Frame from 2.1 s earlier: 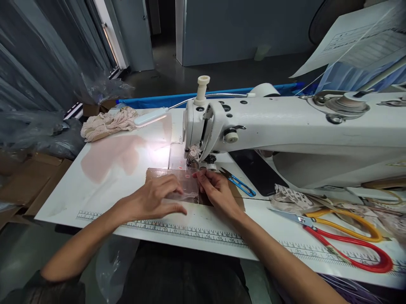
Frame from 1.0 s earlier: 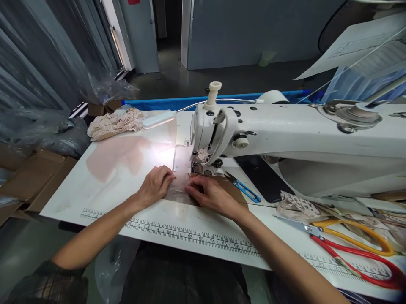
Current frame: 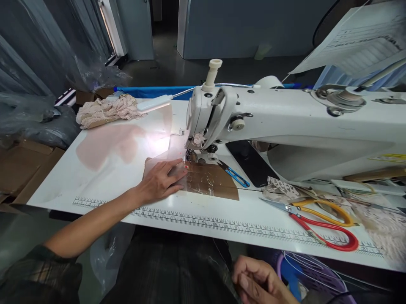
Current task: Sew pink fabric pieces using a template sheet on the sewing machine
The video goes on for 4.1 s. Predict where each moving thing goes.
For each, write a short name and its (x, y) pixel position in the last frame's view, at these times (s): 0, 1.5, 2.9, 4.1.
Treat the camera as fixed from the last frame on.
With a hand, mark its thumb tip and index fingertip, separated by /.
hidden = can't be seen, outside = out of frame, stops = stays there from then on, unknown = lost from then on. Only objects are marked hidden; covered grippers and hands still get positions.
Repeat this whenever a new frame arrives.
sheer pink fabric piece: (176, 169) (180, 153) (178, 173) (178, 171)
left hand: (183, 186)/(186, 172) (180, 142)/(180, 144) (176, 198)/(180, 196) (175, 198)/(180, 190)

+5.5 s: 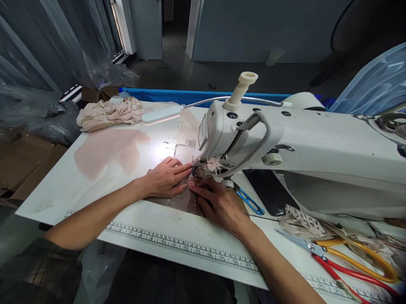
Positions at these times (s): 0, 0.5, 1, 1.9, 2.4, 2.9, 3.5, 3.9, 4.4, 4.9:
sheer pink fabric piece: (182, 187) (182, 191) (186, 189) (187, 186) (188, 181) (187, 187) (191, 185) (189, 186) (187, 186) (187, 178)
left hand: (187, 185)/(190, 172) (190, 185)/(190, 172) (190, 188)/(188, 186) (191, 183)/(190, 173) (184, 199)/(182, 200) (184, 195)/(183, 200) (188, 195)/(185, 197) (188, 196)/(184, 197) (182, 203)/(183, 200) (180, 202)/(185, 195)
right hand: (200, 195)/(188, 187) (201, 194)/(189, 187) (201, 195)/(191, 187) (200, 193)/(187, 181) (213, 182)/(203, 182) (203, 191)/(191, 182) (209, 185)/(197, 179) (204, 191)/(192, 182) (201, 193)/(190, 185) (201, 191)/(192, 181)

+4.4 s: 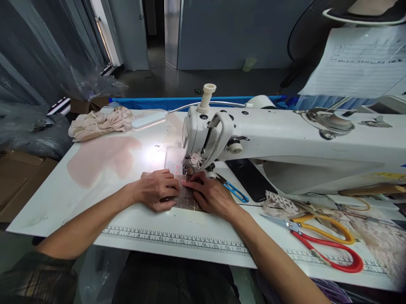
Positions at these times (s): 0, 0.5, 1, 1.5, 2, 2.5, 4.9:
sheer pink fabric piece: (180, 183) (179, 177) (178, 173) (178, 166) (176, 160) (176, 154) (165, 143)
left hand: (176, 199)/(176, 197) (174, 199)/(178, 193) (176, 196)/(180, 185) (176, 193)/(183, 178) (177, 190)/(180, 175) (179, 187)/(179, 172) (157, 137)/(164, 134)
right hand: (193, 189)/(183, 182) (193, 187)/(184, 179) (191, 188)/(182, 180) (192, 186)/(183, 178) (195, 183)/(186, 176) (204, 171)/(200, 179) unknown

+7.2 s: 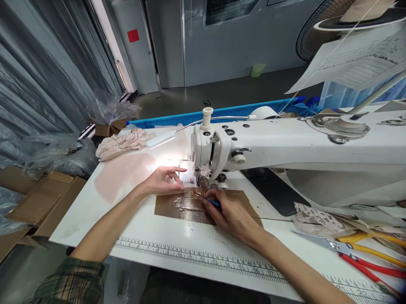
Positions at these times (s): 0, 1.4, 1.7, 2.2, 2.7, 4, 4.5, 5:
sheer pink fabric piece: (181, 187) (174, 194) (172, 197) (171, 200) (172, 201) (172, 198) (173, 190) (179, 158)
blue thread snips: (211, 201) (193, 183) (189, 188) (191, 190) (192, 189) (190, 187) (199, 191) (237, 185)
left hand: (184, 190)/(186, 172) (185, 186)/(183, 169) (185, 188)/(183, 167) (185, 188)/(183, 167) (186, 188)/(184, 168) (187, 185)/(181, 167) (181, 181)/(180, 164) (180, 153)/(179, 149)
right hand: (206, 202)/(205, 196) (194, 183)/(189, 187) (189, 188)/(190, 190) (188, 188)/(192, 192) (188, 185)/(193, 193) (191, 188)/(193, 190) (198, 187)/(203, 197) (236, 182)/(233, 192)

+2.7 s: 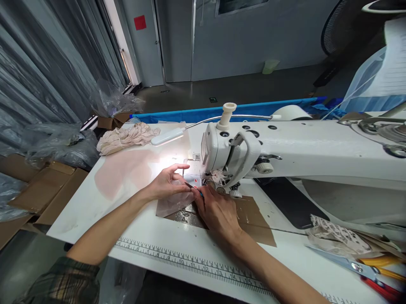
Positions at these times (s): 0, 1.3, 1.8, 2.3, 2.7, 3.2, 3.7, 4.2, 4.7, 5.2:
sheer pink fabric piece: (175, 203) (175, 200) (177, 191) (184, 157) (164, 166) (130, 183) (155, 220) (193, 253) (185, 243) (192, 259)
blue thread snips: (197, 192) (195, 188) (205, 195) (247, 190) (247, 194) hidden hidden hidden (252, 196) (252, 196)
left hand: (191, 191)/(189, 168) (192, 187)/(187, 167) (186, 182)/(185, 164) (186, 151)/(184, 147) unknown
right hand: (193, 188)/(198, 195) (196, 190)/(198, 192) (204, 190)/(208, 201) (246, 187)/(242, 196) (244, 191)/(243, 182) (238, 195)/(235, 191) (237, 195)/(234, 191) (244, 197)/(238, 192) (199, 280)/(187, 251) (207, 261)/(198, 258)

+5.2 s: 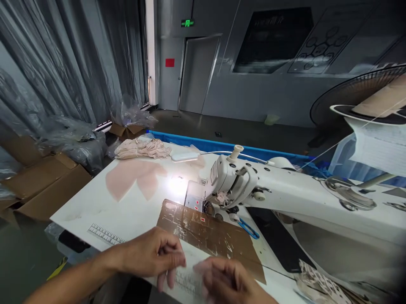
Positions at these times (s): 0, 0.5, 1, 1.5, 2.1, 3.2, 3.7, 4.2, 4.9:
sheer pink fabric piece: (189, 269) (199, 222) (200, 223) (186, 224) (203, 235) (200, 236) (197, 226) (199, 222) (198, 223)
left hand: (190, 263)/(179, 270) (175, 175)/(177, 175) (177, 164)/(177, 162) (186, 195)/(189, 195) (195, 227)/(193, 225) (200, 240)/(194, 241) (190, 205)/(185, 208) (192, 203)/(185, 201) (192, 202)/(185, 201)
right hand: (202, 274)/(191, 274) (208, 224)/(205, 226) (209, 225)/(204, 224) (211, 215)/(206, 230) (216, 243)/(220, 251) (213, 252)/(205, 234) (208, 237)/(207, 232) (221, 214)/(219, 222) (222, 216)/(225, 220)

